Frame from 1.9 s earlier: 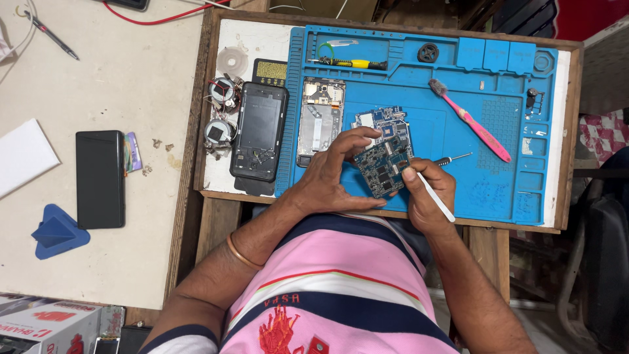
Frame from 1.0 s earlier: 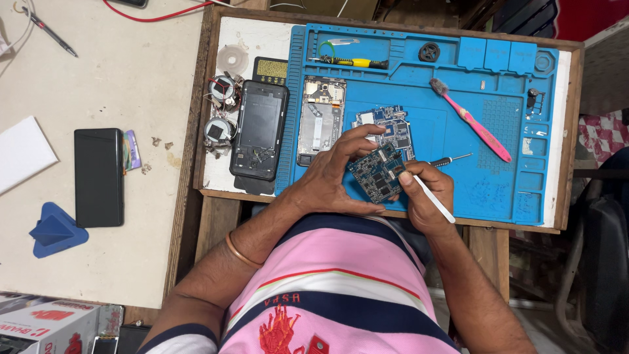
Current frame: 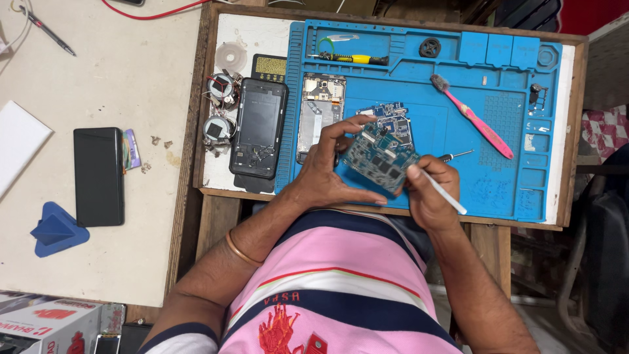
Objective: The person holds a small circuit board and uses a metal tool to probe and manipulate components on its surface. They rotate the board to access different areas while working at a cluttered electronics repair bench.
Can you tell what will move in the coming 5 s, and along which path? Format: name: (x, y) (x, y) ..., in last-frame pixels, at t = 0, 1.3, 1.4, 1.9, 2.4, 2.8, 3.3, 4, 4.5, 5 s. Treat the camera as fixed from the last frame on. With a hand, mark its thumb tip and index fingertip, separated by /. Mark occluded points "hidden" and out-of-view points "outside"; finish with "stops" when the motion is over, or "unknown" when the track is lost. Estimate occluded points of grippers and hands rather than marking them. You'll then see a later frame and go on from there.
small teal circuit board: (379, 160) (372, 141) (371, 138) (379, 149) stops
metal tweezers: (440, 190) (439, 187) (437, 187) (419, 180) (425, 177) (426, 172) (431, 174) (409, 181) (422, 174) (438, 177)
left hand: (380, 203)/(359, 128) (376, 169)/(347, 121) (375, 168)/(346, 121) (378, 179)/(358, 126) (379, 180)/(361, 129) (381, 185)/(362, 135) (380, 181)/(360, 132) (382, 179)/(365, 145) (380, 179)/(356, 132) (380, 181)/(358, 133)
right hand: (413, 168)/(406, 172) (435, 171)/(414, 159) (435, 173)/(417, 160) (406, 173)/(410, 166) (404, 168)/(408, 162) (406, 167)/(411, 159) (413, 163)/(420, 167) (388, 176)/(392, 176) (405, 164)/(410, 165) (417, 159)/(426, 163)

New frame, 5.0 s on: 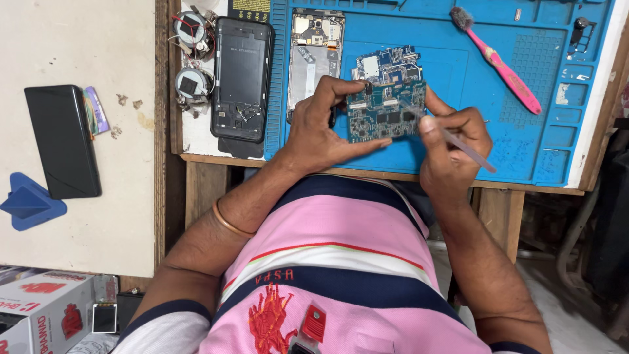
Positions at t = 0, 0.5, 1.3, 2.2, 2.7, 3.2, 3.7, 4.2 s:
small teal circuit board: (385, 111) (379, 108) (369, 110) (374, 119) (377, 126) (383, 140) (383, 141) (375, 102)
metal tweezers: (452, 139) (452, 134) (419, 160) (417, 158) (418, 162) (416, 162) (416, 163) (460, 143)
left hand: (384, 145)/(359, 87) (378, 144)/(362, 72) (367, 128)/(368, 57) (375, 144)/(379, 69) (379, 152)/(386, 76) (382, 171)/(398, 96) (383, 174)/(399, 99) (371, 138)/(357, 72)
right hand: (429, 117)/(439, 122) (433, 120)/(440, 122) (398, 142)/(410, 144) (398, 139)/(408, 142) (398, 142)/(407, 144) (399, 143)/(409, 146) (399, 140)/(408, 145) (441, 125)/(449, 126)

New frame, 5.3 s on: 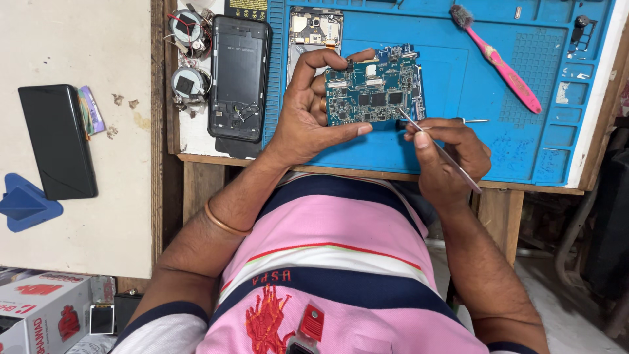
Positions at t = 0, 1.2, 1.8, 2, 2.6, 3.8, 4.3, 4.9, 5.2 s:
small teal circuit board: (368, 92) (368, 103) (372, 109) (372, 110) (376, 113) (373, 90) (376, 81) stops
metal tweezers: (439, 149) (439, 151) (442, 154) (441, 153) (443, 157) (419, 157) (420, 148) (434, 142) (432, 146)
left hand: (366, 130)/(344, 66) (365, 138)/(359, 65) (367, 146)/(367, 74) (367, 148)/(369, 72) (367, 149)/(370, 77) (362, 137)/(348, 85) (365, 124)/(351, 91) (358, 119)/(356, 75) (359, 119)/(356, 72)
right hand: (418, 133)/(425, 133) (412, 144)/(417, 144) (413, 148)/(418, 148) (414, 149)/(418, 149) (413, 150)/(418, 151) (403, 134)/(409, 137) (405, 124)/(411, 127) (412, 127)/(415, 129) (411, 129)/(416, 129)

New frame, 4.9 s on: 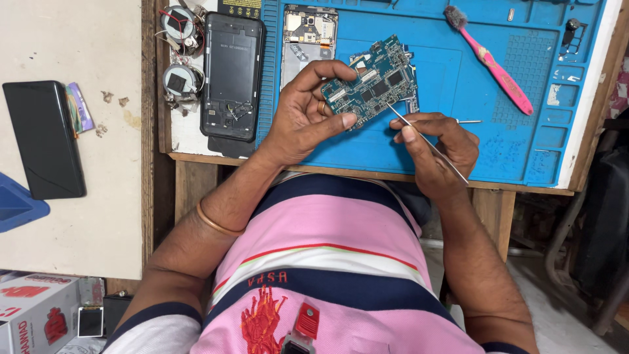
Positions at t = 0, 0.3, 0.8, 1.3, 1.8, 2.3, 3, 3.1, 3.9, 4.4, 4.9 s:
metal tweezers: (428, 143) (426, 147) (423, 145) (428, 140) (424, 143) (416, 143) (430, 138) (429, 137) (413, 145) (434, 143) (431, 144)
left hand: (352, 118)/(350, 75) (353, 119)/(350, 72) (362, 134)/(359, 59) (361, 129)/(361, 58) (362, 125)/(363, 60) (366, 127)/(367, 62) (360, 127)/(362, 68) (360, 125)/(362, 65) (360, 128)/(362, 66) (356, 127)/(363, 70) (352, 116)/(355, 58)
right hand: (406, 128)/(409, 129) (404, 129)/(409, 129) (403, 128)/(407, 129) (408, 124)/(411, 121) (408, 126)/(404, 113) (401, 126)/(409, 121) (415, 125)/(420, 120) (411, 125)/(416, 118) (403, 128)/(407, 125) (416, 130)/(422, 130) (415, 132)/(422, 126)

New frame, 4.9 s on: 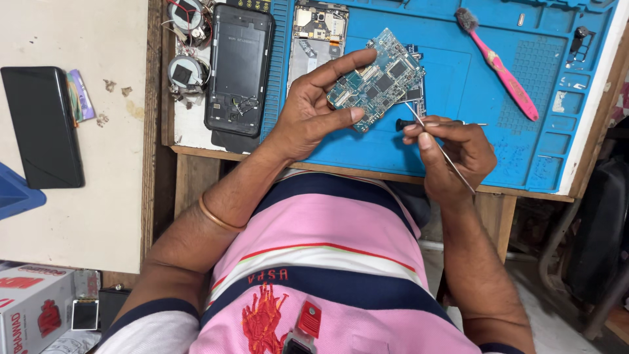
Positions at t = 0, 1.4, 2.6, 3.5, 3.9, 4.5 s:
metal tweezers: (438, 147) (442, 145) (433, 150) (429, 149) (432, 147) (419, 152)
left hand: (360, 115)/(366, 56) (359, 125)/(370, 67) (366, 127)/(373, 74) (370, 126)/(369, 49) (369, 127)/(371, 54) (372, 135)/(370, 55)
right hand: (422, 134)/(430, 127) (424, 134)/(432, 131) (415, 135)/(423, 131) (412, 132)/(420, 128) (414, 134)/(421, 127) (405, 136)/(414, 130)

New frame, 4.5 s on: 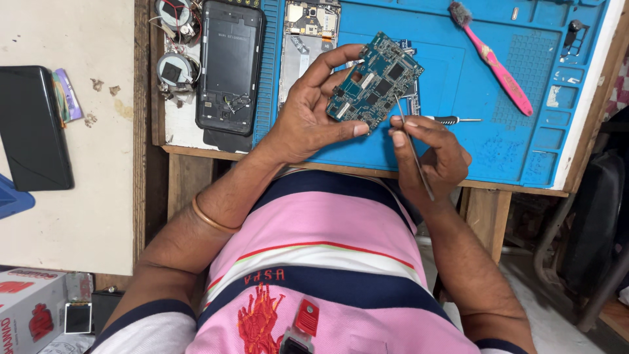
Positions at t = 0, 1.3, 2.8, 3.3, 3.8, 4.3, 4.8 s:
small teal circuit board: (374, 84) (381, 102) (370, 78) (368, 97) (365, 99) (360, 98) (365, 103)
metal tweezers: (414, 148) (424, 150) (438, 141) (457, 140) (447, 148) (436, 153) (431, 152)
left hand: (366, 132)/(362, 50) (365, 136)/(372, 65) (343, 80)/(343, 33) (351, 87)/(350, 41) (349, 86)/(348, 38) (342, 84)/(342, 37) (349, 95)/(352, 56)
right hand: (399, 132)/(408, 127) (406, 137)/(413, 132) (419, 125)/(429, 121) (439, 127)/(449, 120) (425, 135)/(434, 128) (415, 138)/(422, 133) (409, 139)/(417, 134)

